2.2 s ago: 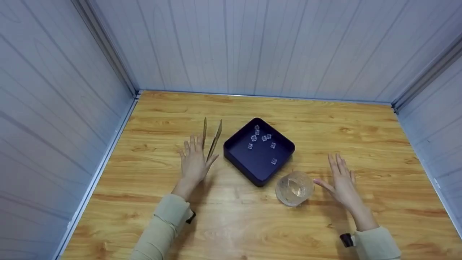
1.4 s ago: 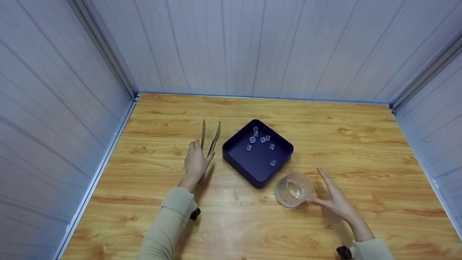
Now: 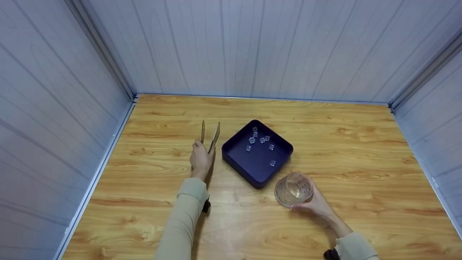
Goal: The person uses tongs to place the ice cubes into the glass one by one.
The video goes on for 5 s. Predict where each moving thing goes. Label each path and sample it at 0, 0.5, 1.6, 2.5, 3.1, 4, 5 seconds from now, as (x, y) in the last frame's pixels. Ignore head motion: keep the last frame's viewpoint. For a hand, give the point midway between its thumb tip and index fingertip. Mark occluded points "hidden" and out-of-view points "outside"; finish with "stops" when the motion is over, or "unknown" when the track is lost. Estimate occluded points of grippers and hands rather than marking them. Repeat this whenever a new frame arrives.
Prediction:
metal tongs: (207, 146) (207, 145) (207, 145) (215, 142) (226, 149) (235, 155) (233, 158)
left hand: (206, 144) (206, 144) (203, 143) (213, 140) (224, 145) (236, 151) (234, 154)

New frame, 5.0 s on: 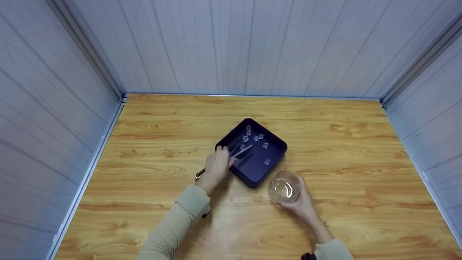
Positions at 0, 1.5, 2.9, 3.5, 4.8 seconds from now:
metal tongs: (227, 157) (225, 155) (225, 156) (230, 159) (249, 187)
clear ice cube: (242, 147) (242, 146) (244, 143) (253, 142) (279, 175)
left hand: (228, 154) (230, 152) (228, 154) (233, 158) (254, 186)

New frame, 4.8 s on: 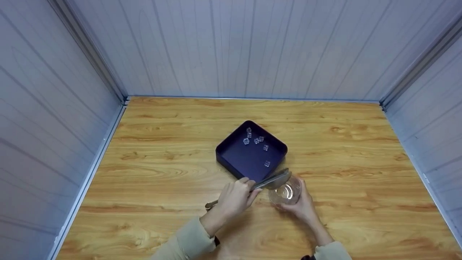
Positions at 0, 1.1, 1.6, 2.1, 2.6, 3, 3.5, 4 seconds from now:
metal tongs: (250, 188) (254, 188) (249, 183) (243, 174) (238, 169) (239, 166) (242, 166) (244, 166)
left hand: (254, 188) (259, 188) (254, 179) (247, 172) (242, 166) (243, 165) (246, 166) (248, 167)

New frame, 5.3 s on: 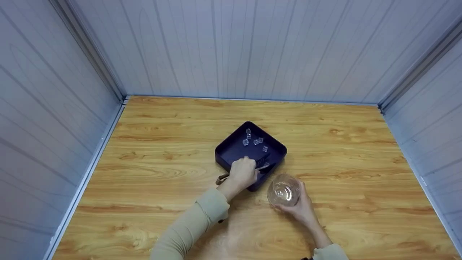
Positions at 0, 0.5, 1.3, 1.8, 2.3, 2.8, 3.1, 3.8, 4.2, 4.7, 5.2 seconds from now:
metal tongs: (247, 169) (247, 169) (248, 170) (248, 171) (245, 169) (245, 167) (245, 167) (249, 172) (252, 179) (256, 185) (257, 187)
clear ice cube: (266, 164) (266, 164) (267, 162) (267, 163) (267, 158) (268, 154) (270, 153) (277, 159) (282, 167) (286, 176) (286, 178)
left hand: (252, 169) (252, 169) (253, 169) (252, 168) (250, 167) (249, 165) (249, 166) (254, 170) (258, 177) (261, 185) (261, 188)

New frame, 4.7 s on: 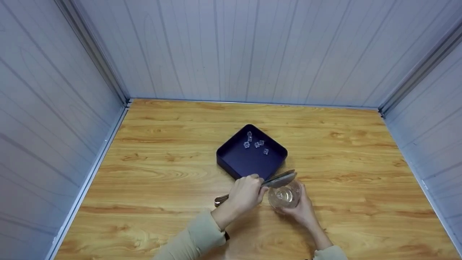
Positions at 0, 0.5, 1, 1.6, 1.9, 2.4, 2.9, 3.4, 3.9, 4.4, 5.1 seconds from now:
metal tongs: (256, 186) (257, 188) (257, 187) (254, 180) (249, 174) (242, 170) (237, 167) (232, 163) (228, 159) (228, 156) (230, 155)
left hand: (262, 187) (262, 189) (262, 188) (258, 179) (253, 173) (247, 168) (241, 165) (236, 162) (234, 158) (234, 154) (235, 152)

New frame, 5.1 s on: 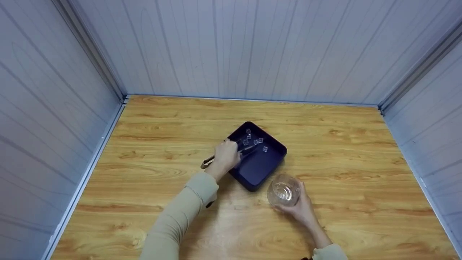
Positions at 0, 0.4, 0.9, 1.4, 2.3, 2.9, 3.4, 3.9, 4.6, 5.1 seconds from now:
metal tongs: (229, 153) (229, 153) (229, 154) (230, 155) (230, 156) (232, 158) (234, 160) (240, 168) (244, 181) (246, 186)
clear ice cube: (245, 142) (245, 142) (246, 144) (249, 144) (248, 146) (255, 145) (260, 146) (270, 155) (276, 170) (279, 176)
left hand: (234, 150) (235, 150) (235, 150) (236, 152) (235, 153) (236, 156) (240, 158) (245, 166) (250, 180) (252, 186)

